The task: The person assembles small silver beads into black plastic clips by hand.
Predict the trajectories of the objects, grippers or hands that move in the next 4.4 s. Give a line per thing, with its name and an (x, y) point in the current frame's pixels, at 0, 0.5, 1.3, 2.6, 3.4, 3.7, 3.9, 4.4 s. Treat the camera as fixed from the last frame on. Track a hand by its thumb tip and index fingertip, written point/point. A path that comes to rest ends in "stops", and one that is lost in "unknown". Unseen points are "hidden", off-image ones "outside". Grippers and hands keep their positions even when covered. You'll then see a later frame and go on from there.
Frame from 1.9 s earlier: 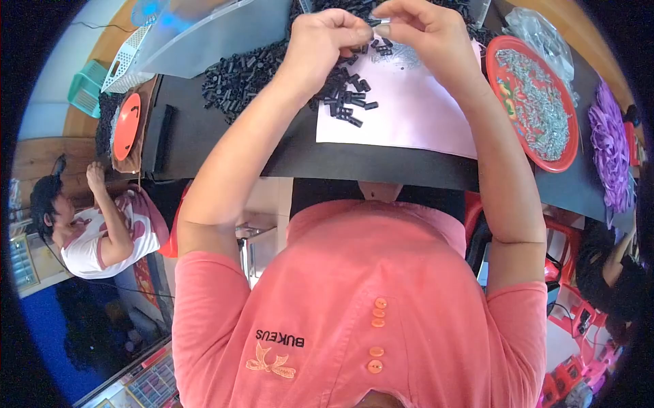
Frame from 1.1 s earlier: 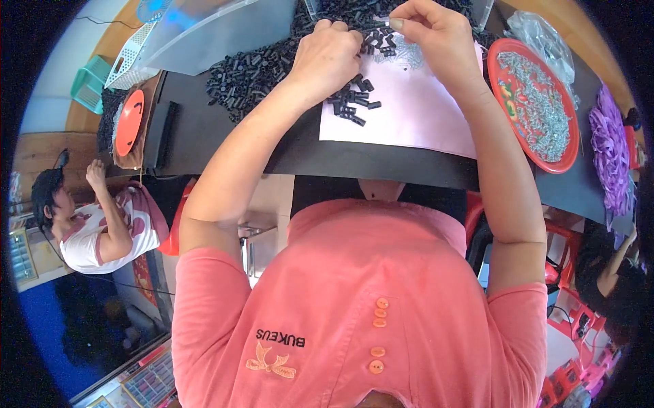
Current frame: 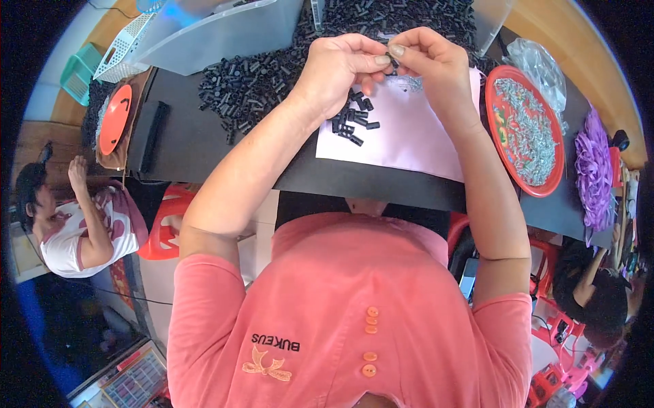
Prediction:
black plastic clip: (389, 57) (364, 35) (369, 41) (374, 49) stops
left hand: (386, 58)/(387, 58) (360, 36)/(363, 37) (365, 44)/(368, 44) (376, 54)/(374, 54) stops
right hand: (395, 51)/(392, 47) (398, 54)/(391, 51) (393, 62)/(386, 59) (380, 45)/(376, 43) (382, 50)/(385, 48) (384, 51)/(381, 49) (384, 50)/(387, 48) (384, 52)/(387, 51)

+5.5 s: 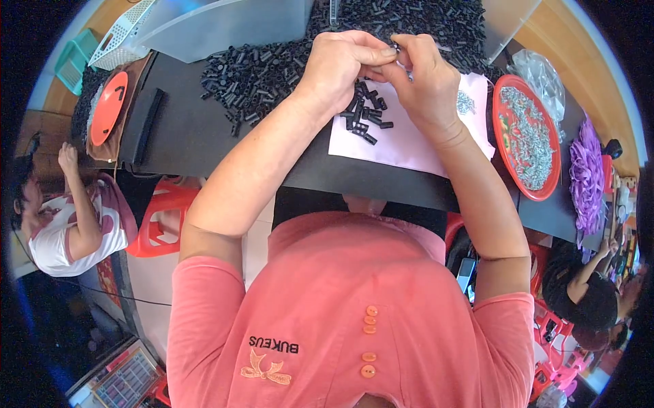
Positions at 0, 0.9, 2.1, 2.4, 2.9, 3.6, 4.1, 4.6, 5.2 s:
black plastic clip: hidden hidden hidden (420, 61) (414, 56) (409, 59) (405, 64) stops
left hand: (388, 49)/(391, 51) (401, 50)/(399, 54) (395, 76)/(395, 71) (417, 59)/(413, 62) (411, 57)/(411, 58) (404, 60)/(403, 59) (401, 65)/(400, 64) stops
right hand: (377, 66)/(396, 44) (381, 61)/(399, 50) (437, 61)/(442, 57) (424, 68)/(422, 56) (423, 70)/(419, 56) (426, 91)/(422, 84) (422, 88)/(421, 84) (410, 86)/(410, 82) (413, 86)/(409, 82)

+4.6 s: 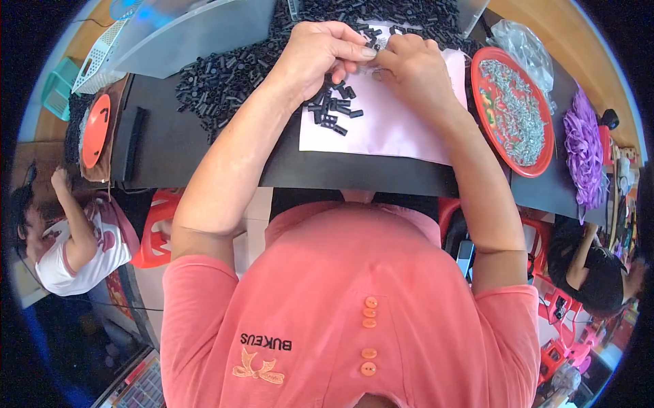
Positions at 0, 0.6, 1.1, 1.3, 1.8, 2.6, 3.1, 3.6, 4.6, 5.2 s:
black plastic clip: (372, 48) (369, 48) (368, 48) (367, 49) (377, 58) (340, 12) (344, 14) (356, 24) (365, 34) (365, 31)
left hand: (368, 52)/(366, 50) (368, 52)/(365, 49) (368, 53)/(365, 50) (367, 54)/(363, 52) (377, 67)/(373, 64) (337, 16)/(339, 14) (341, 18)/(343, 17) (353, 27)/(353, 25) (364, 39)/(364, 38) (366, 37)/(363, 37)
right hand: (383, 71)/(381, 67) (385, 70)/(381, 67) (386, 75)/(380, 71) (383, 73)/(379, 67) (384, 49)/(380, 43) (412, 50)/(407, 44) (375, 40)/(374, 36) (376, 22)/(372, 20) (375, 31)/(373, 28) (375, 27)/(367, 24)

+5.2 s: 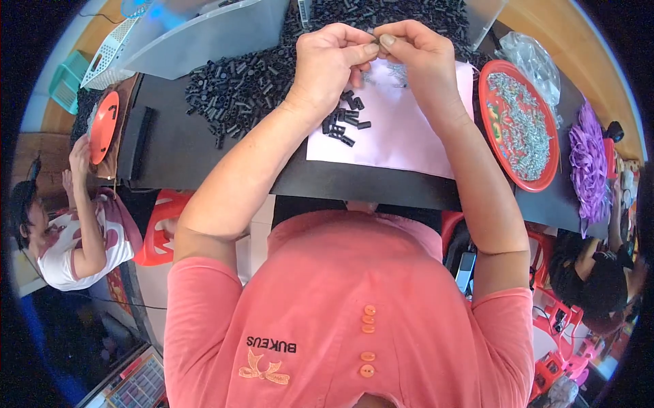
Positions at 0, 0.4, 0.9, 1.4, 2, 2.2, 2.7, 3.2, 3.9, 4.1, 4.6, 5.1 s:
black plastic clip: hidden hidden hidden hidden hidden hidden hidden (388, 42) (356, 36) (369, 48) (351, 36) (351, 35)
left hand: (377, 47)/(374, 48) (375, 52)/(374, 51) (366, 41)/(365, 40) (377, 47)/(378, 52) (381, 44)/(382, 50) outside (389, 51)/(384, 42) (382, 40)/(377, 38) (353, 37)/(355, 34) (368, 51)/(368, 48) (349, 39)/(348, 37) (348, 37)/(348, 35)
right hand: (386, 38)/(378, 34) (385, 44)/(380, 36) (373, 52)/(377, 30) (370, 55)/(385, 47) (363, 60)/(385, 49) (417, 24)/(431, 14) (428, 30)/(430, 30) (404, 51)/(405, 46) (383, 70)/(382, 62) (388, 54)/(392, 52) (386, 71)/(383, 66) (386, 72)/(381, 67)

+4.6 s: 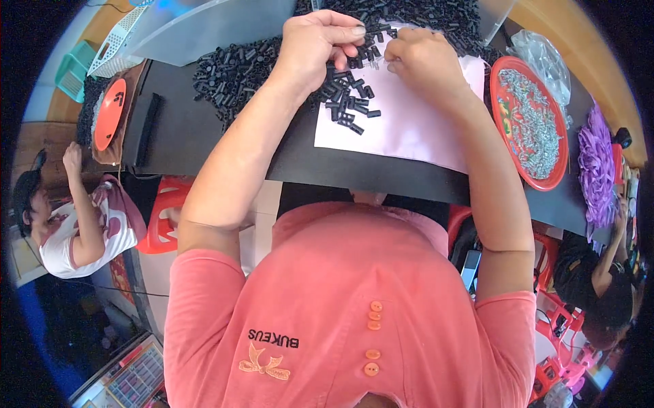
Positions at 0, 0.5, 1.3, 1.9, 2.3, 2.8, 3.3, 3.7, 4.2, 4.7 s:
black plastic clip: (362, 27) (362, 25) (379, 40) (362, 26) (353, 16) (355, 17) (367, 30) (368, 35) (374, 36) (376, 35)
left hand: (360, 29)/(359, 27) (358, 27)/(359, 26) (379, 46)/(379, 42) (359, 29)/(360, 27) (350, 19)/(351, 18) (353, 21)/(353, 20) (367, 35)/(366, 33) (368, 39)/(367, 36) (372, 41)/(371, 38) (374, 41)/(373, 39)
right hand: (396, 63)/(393, 57) (396, 64)/(391, 59) (389, 39)/(385, 32) (418, 28)/(418, 22) (417, 47)/(403, 39) (405, 37)/(399, 33) (404, 31)/(403, 31) (395, 33)/(395, 31) (382, 34)/(375, 28) (383, 31)/(376, 18)

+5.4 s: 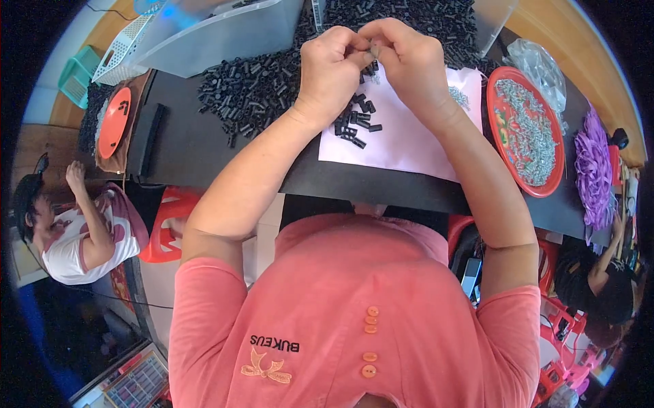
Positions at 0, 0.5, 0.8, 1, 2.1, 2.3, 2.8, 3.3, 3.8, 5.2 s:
black plastic clip: hidden hidden hidden hidden hidden hidden hidden hidden (400, 44) (383, 48)
left hand: (371, 53)/(365, 49) (366, 48)/(367, 46) (371, 49)/(374, 51) (370, 48)/(372, 51) outside (366, 22)/(367, 16) (386, 67)/(385, 60) (387, 58)/(385, 54) (397, 46)/(395, 39) (386, 56)/(383, 47)
right hand: (372, 48)/(368, 40) (371, 55)/(371, 36) (370, 55)/(373, 39) (366, 56)/(372, 37) (423, 26)/(429, 27) (423, 40)/(424, 33) (414, 59)/(406, 55) (414, 48)/(419, 51) (404, 39)/(408, 48) (397, 38)/(396, 43)

